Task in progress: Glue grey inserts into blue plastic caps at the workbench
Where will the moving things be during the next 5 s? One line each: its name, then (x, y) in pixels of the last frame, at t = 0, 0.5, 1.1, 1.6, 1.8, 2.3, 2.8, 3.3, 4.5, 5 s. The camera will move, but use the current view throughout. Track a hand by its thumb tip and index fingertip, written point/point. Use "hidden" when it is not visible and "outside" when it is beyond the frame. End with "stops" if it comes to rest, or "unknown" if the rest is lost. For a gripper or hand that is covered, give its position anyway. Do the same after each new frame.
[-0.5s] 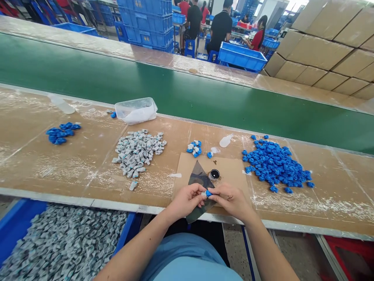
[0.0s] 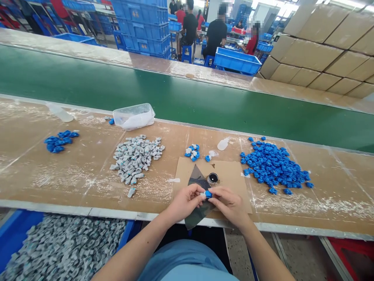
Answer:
bunch of assembled blue and grey pieces: (193, 152) (201, 152) (204, 124) (208, 109) (209, 114) stops
blue plastic cap: hidden hidden hidden hidden hidden (246, 173) (247, 174) (224, 178) (213, 188) (210, 196)
grey insert: hidden hidden hidden hidden hidden hidden hidden (150, 188) (203, 191) (205, 197)
left hand: (207, 194)/(205, 194) (211, 164)/(204, 149) (205, 132)/(205, 128) (203, 115)/(203, 110) (201, 133)/(200, 126) (191, 186)/(190, 180) (150, 190)/(152, 184) (149, 187)/(153, 184) (204, 195)/(202, 186) (209, 199)/(207, 190)
right hand: (212, 197)/(208, 191) (242, 189)/(238, 184) (238, 190)/(234, 186) unknown

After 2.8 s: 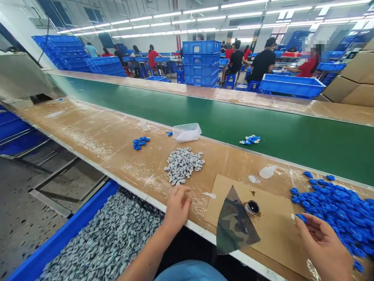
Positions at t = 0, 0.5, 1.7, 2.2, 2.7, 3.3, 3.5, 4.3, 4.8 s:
blue plastic cap: (301, 218) (267, 211) (253, 218) (248, 225) (246, 215) (237, 174) stops
grey insert: hidden (189, 196) (240, 217) (243, 225) (240, 215) (235, 177) stops
blue plastic cap: hidden hidden hidden hidden hidden (327, 240) (324, 237) (264, 211) (258, 209)
grey insert: hidden hidden hidden hidden hidden hidden hidden (217, 200) (229, 212)
left hand: (189, 197)/(192, 192) (190, 194)/(192, 193) (242, 221)/(239, 211) (247, 228)/(245, 217) (247, 215)/(243, 208) (229, 188)/(233, 180) (203, 186)/(208, 182) (217, 199)/(216, 197) (235, 215)/(233, 211)
right hand: (294, 217)/(296, 215) (268, 215)/(267, 209) (255, 222)/(251, 215) (252, 230)/(247, 225) (263, 230)/(256, 219) (317, 233)/(318, 235) (316, 234)/(317, 232) (264, 215)/(260, 209) (262, 213)/(253, 204)

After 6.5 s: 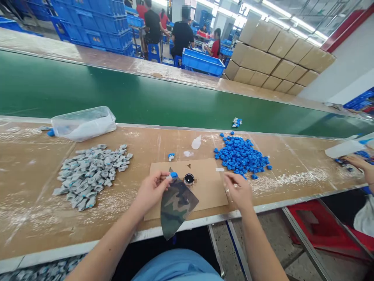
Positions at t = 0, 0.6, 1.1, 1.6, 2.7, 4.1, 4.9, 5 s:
blue plastic cap: (174, 175) (151, 158) stops
grey insert: (170, 179) (152, 161) stops
blue plastic cap: hidden (242, 180) (205, 178) (195, 179) (183, 196) (187, 200) (187, 213) (190, 207)
grey insert: hidden hidden hidden (118, 186) (178, 198) (181, 202) (182, 214) (184, 209)
left hand: (173, 179)/(172, 178) (125, 183)/(129, 175) (114, 183)/(113, 178) (117, 188)/(122, 183) (181, 199)/(180, 191) (185, 202)/(182, 191) (184, 213)/(192, 199) (185, 210)/(190, 200)
right hand: (225, 178)/(222, 177) (237, 179)/(239, 178) (205, 181)/(203, 176) (195, 180)/(191, 178) (186, 198)/(180, 195) (190, 202)/(186, 200) (191, 215)/(185, 212) (193, 210)/(187, 205)

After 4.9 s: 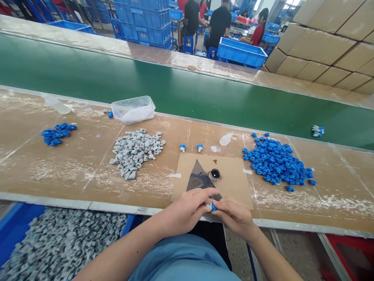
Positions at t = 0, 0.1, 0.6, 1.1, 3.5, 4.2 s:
blue plastic cap: (214, 207) (218, 203) (215, 203) (212, 202) (194, 143) (194, 143)
grey insert: (209, 206) (212, 202) (209, 204) (208, 201) (191, 141) (191, 141)
blue plastic cap: hidden hidden hidden hidden (262, 178) (220, 175)
left hand: (210, 206)/(219, 195) (211, 203)/(217, 195) (211, 204)/(215, 197) (207, 200)/(211, 200) (149, 158)/(156, 158) (185, 179)/(184, 173)
right hand: (217, 210)/(211, 205) (219, 206)/(215, 200) (219, 209)/(212, 205) (220, 206)/(214, 201) (261, 178)/(261, 177) (223, 177)/(217, 173)

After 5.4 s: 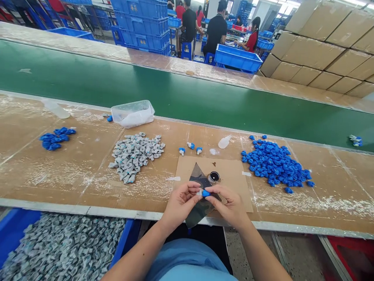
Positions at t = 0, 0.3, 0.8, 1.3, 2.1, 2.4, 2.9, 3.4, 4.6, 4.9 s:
blue plastic cap: (205, 194) (206, 199) (209, 196) (198, 159) (195, 155) stops
grey insert: (200, 194) (201, 198) (205, 198) (194, 159) (192, 154) stops
blue plastic cap: hidden hidden hidden (264, 172) (247, 182) (231, 185) (221, 178) (218, 177) (221, 179) (210, 188)
grey insert: hidden hidden hidden hidden hidden hidden (178, 180) (192, 186) (199, 186) (204, 189)
left hand: (203, 197)/(200, 187) (202, 201)/(205, 191) (208, 199)/(206, 194) (193, 164)/(193, 158) (146, 166)/(152, 162) (147, 167)/(153, 167) (182, 184)/(177, 177) (197, 189)/(192, 185) (203, 190)/(200, 185) (207, 193)/(204, 185)
right hand: (208, 196)/(204, 192) (210, 202)/(204, 199) (210, 201)/(205, 196) (261, 172)/(260, 171) (246, 181)/(243, 176) (232, 188)/(227, 180) (223, 180)/(218, 176) (221, 179)/(216, 176) (222, 181)/(218, 178) (213, 191)/(209, 186)

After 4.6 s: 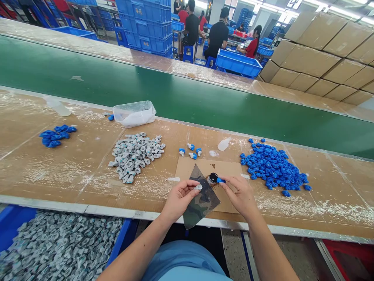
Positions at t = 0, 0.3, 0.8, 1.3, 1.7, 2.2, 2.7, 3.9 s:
blue plastic cap: (220, 180) (209, 189) (208, 194) (196, 166) (194, 159) stops
grey insert: (199, 187) (203, 190) (204, 196) (192, 169) (190, 159) stops
blue plastic cap: hidden hidden hidden hidden hidden (245, 179) (218, 179) (207, 193)
grey insert: hidden hidden hidden hidden hidden hidden (189, 184) (202, 195)
left hand: (202, 191)/(199, 186) (206, 194)/(203, 186) (209, 196)/(207, 189) (194, 169)/(193, 165) (168, 166)/(173, 159) (159, 159)/(164, 158) (194, 186)/(188, 184) (205, 197)/(205, 186)
right hand: (221, 182)/(217, 179) (212, 192)/(208, 187) (210, 198)/(206, 196) (251, 175)/(249, 175) (249, 178)/(249, 177) (242, 180)/(241, 178) (220, 181)/(216, 177) (209, 196)/(204, 193)

